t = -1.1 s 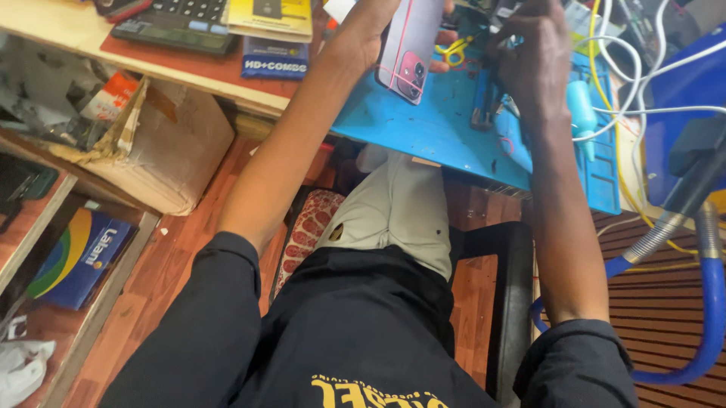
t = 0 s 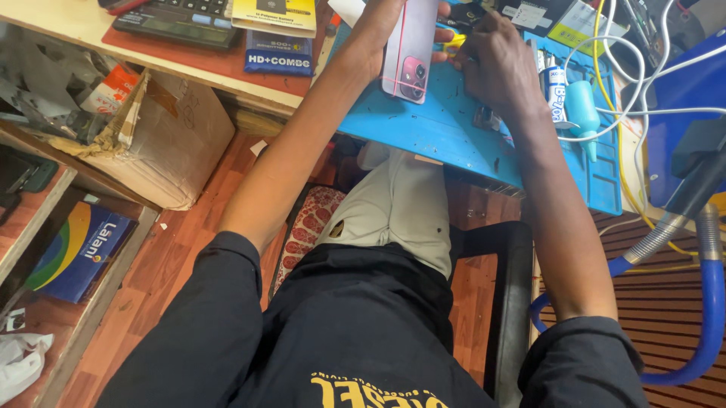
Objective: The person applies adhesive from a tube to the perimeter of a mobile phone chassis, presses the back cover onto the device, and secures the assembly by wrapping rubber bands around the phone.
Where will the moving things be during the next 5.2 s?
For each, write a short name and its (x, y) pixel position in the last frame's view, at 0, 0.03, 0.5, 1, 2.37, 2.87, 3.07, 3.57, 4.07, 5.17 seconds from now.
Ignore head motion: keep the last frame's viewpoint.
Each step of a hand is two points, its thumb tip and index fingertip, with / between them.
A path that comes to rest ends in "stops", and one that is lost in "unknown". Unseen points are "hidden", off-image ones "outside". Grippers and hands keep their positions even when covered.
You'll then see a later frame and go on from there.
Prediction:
dark maroon smartphone: (411, 41) (410, 39) (423, 47) (423, 39) (469, 29) (462, 28) (469, 22) (475, 76) (467, 51) (462, 55)
red rubber band: hidden hidden (489, 21) (538, 20) (502, 45) (493, 37) (499, 22) (469, 58) (449, 46) (446, 48)
left hand: outside/(441, 4) outside/(442, 3) outside/(473, 18) outside/(462, 7) outside outside outside outside/(517, 51) outside/(511, 22) outside/(505, 20)
right hand: (468, 63)/(466, 62) (469, 64)/(468, 64) (491, 31)/(486, 34) (575, 33)/(569, 18) (479, 66)/(473, 61) (528, 46)/(525, 23) (501, 44)/(507, 17) (550, 34)/(544, 12) outside/(505, 15) (523, 3)/(498, 28)

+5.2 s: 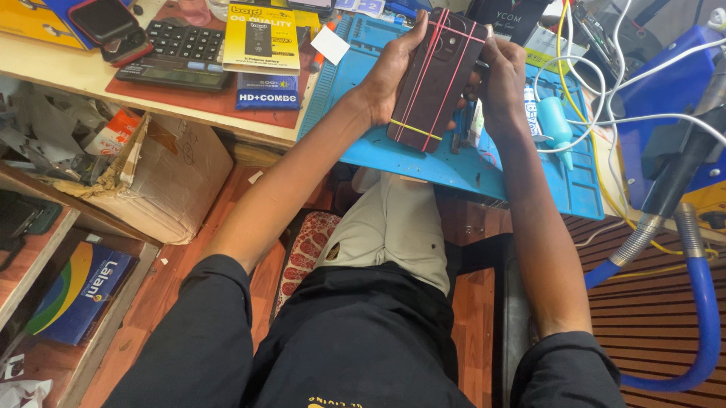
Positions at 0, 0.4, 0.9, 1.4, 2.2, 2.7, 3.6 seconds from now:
dark maroon smartphone: (437, 80) (437, 80) (433, 78) (443, 80) (443, 81) (440, 80) (471, 70)
red rubber band: (422, 75) (423, 75) (427, 75) (459, 80) (459, 81) (455, 80) (460, 73)
left hand: (418, 13)/(472, 48) (420, 14)/(469, 54) (435, 20)/(454, 37) (416, 25)/(432, 31) (415, 18)/(433, 31) (415, 22)/(432, 19) (403, 3)/(414, 10)
right hand: (488, 32)/(468, 55) (489, 30)/(468, 53) (477, 29)/(469, 35) (478, 37)/(457, 55) (475, 39)/(453, 57) (460, 46)/(452, 36) (483, 51)/(446, 38)

